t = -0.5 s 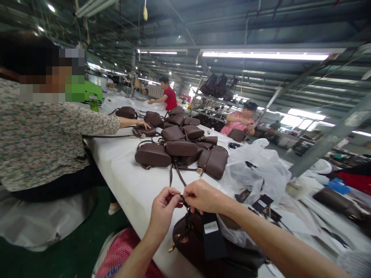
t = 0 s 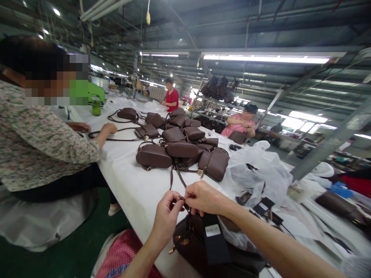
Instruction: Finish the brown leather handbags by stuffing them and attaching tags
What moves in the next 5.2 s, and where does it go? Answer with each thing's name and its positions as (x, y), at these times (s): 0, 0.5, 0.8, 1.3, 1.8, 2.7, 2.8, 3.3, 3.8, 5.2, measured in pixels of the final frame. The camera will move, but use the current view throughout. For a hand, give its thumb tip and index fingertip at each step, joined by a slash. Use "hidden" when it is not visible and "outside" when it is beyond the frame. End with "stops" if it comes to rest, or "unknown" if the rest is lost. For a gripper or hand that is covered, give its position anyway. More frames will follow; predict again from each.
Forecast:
brown leather handbag with strap: (216, 251) (215, 250) (216, 249) (212, 248) (205, 241) (196, 233) (195, 235) (200, 239) (210, 240) (219, 242)
black hang tag: (215, 242) (217, 240) (217, 239) (190, 241) (188, 184) (171, 197) (172, 195) (173, 196) (181, 207) (185, 254)
left hand: (183, 201)/(182, 205) (183, 201)/(179, 207) (183, 204)/(179, 208) (182, 203)/(177, 208) (172, 200)/(172, 200) (167, 193)/(167, 197) (169, 193)/(169, 197) (175, 192)/(175, 196) (169, 210)/(174, 202) (186, 198)/(187, 207)
right hand: (191, 205)/(188, 209) (189, 204)/(185, 209) (189, 202)/(186, 206) (218, 272)/(192, 229) (186, 186)/(182, 186) (183, 202)/(178, 197) (183, 200)/(179, 199) (183, 203)/(179, 205) (200, 218)/(187, 193) (219, 239)/(203, 194)

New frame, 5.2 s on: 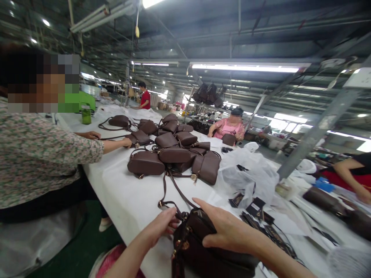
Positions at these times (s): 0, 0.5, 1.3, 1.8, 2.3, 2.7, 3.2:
brown leather handbag with strap: (212, 249) (215, 240) (227, 223) (212, 241) (217, 251) (218, 244) (218, 239)
black hang tag: (177, 266) (170, 242) hidden hidden (171, 248) (178, 243) (176, 242)
left hand: (178, 206)/(180, 215) (196, 170)/(186, 172) (202, 206)/(201, 200) (231, 240)/(215, 236) (210, 237)/(214, 228) (217, 228)/(213, 218) (217, 223)/(218, 212)
right hand: (211, 246)/(195, 200) (209, 253)/(198, 202) (265, 140)/(267, 140) (287, 208)/(269, 201) outside outside outside

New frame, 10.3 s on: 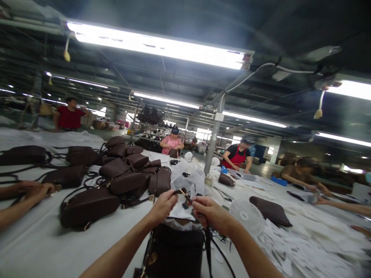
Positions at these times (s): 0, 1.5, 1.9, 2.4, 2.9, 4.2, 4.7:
brown leather handbag with strap: (177, 249) (173, 249) (177, 252) (174, 249) (174, 249) (178, 245) (179, 239)
black hang tag: (138, 273) hidden hidden outside outside (149, 275) hidden
left hand: (179, 195)/(175, 201) (170, 190)/(166, 196) (176, 190)/(176, 194) (162, 184)/(158, 188) (185, 201)/(179, 203) (176, 205)/(167, 207) (178, 205)/(168, 207)
right hand: (191, 202)/(191, 208) (199, 194)/(198, 196) (178, 205)/(173, 203) (202, 227)/(197, 228) (183, 206)/(187, 217) (215, 232)/(215, 233) (210, 247)/(211, 242)

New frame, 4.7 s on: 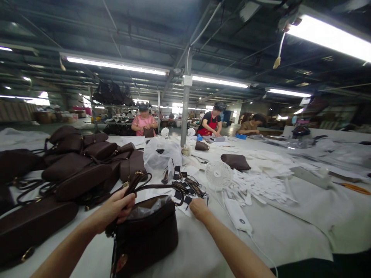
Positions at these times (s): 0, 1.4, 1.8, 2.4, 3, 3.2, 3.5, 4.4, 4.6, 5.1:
brown leather handbag with strap: (146, 233) (146, 234) (143, 237) (140, 243) (129, 239) (135, 237) (138, 246) (139, 247) (140, 247) (143, 244)
white paper strip: hidden (197, 212) (196, 212) (196, 229) (149, 219) (148, 213) (149, 222) (144, 198) (146, 189) (142, 195)
right hand: (189, 213)/(190, 208) (202, 221)/(201, 220) (192, 225)/(194, 219) (183, 218)/(188, 224) (136, 203)/(136, 203) (135, 190)/(142, 196) (138, 185)/(144, 191) (137, 210)/(135, 192) (138, 190)/(142, 197) (140, 192)/(144, 198)

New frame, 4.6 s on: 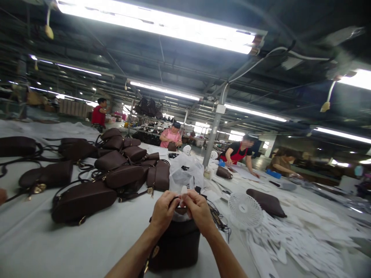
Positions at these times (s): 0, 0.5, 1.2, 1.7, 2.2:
white paper strip: (183, 196) (177, 201) (176, 202) (178, 204) (180, 207)
left hand: (178, 198)/(181, 200) (171, 195)/(174, 198) (170, 196)/(173, 197) (173, 200)/(176, 199) (174, 199)/(177, 200)

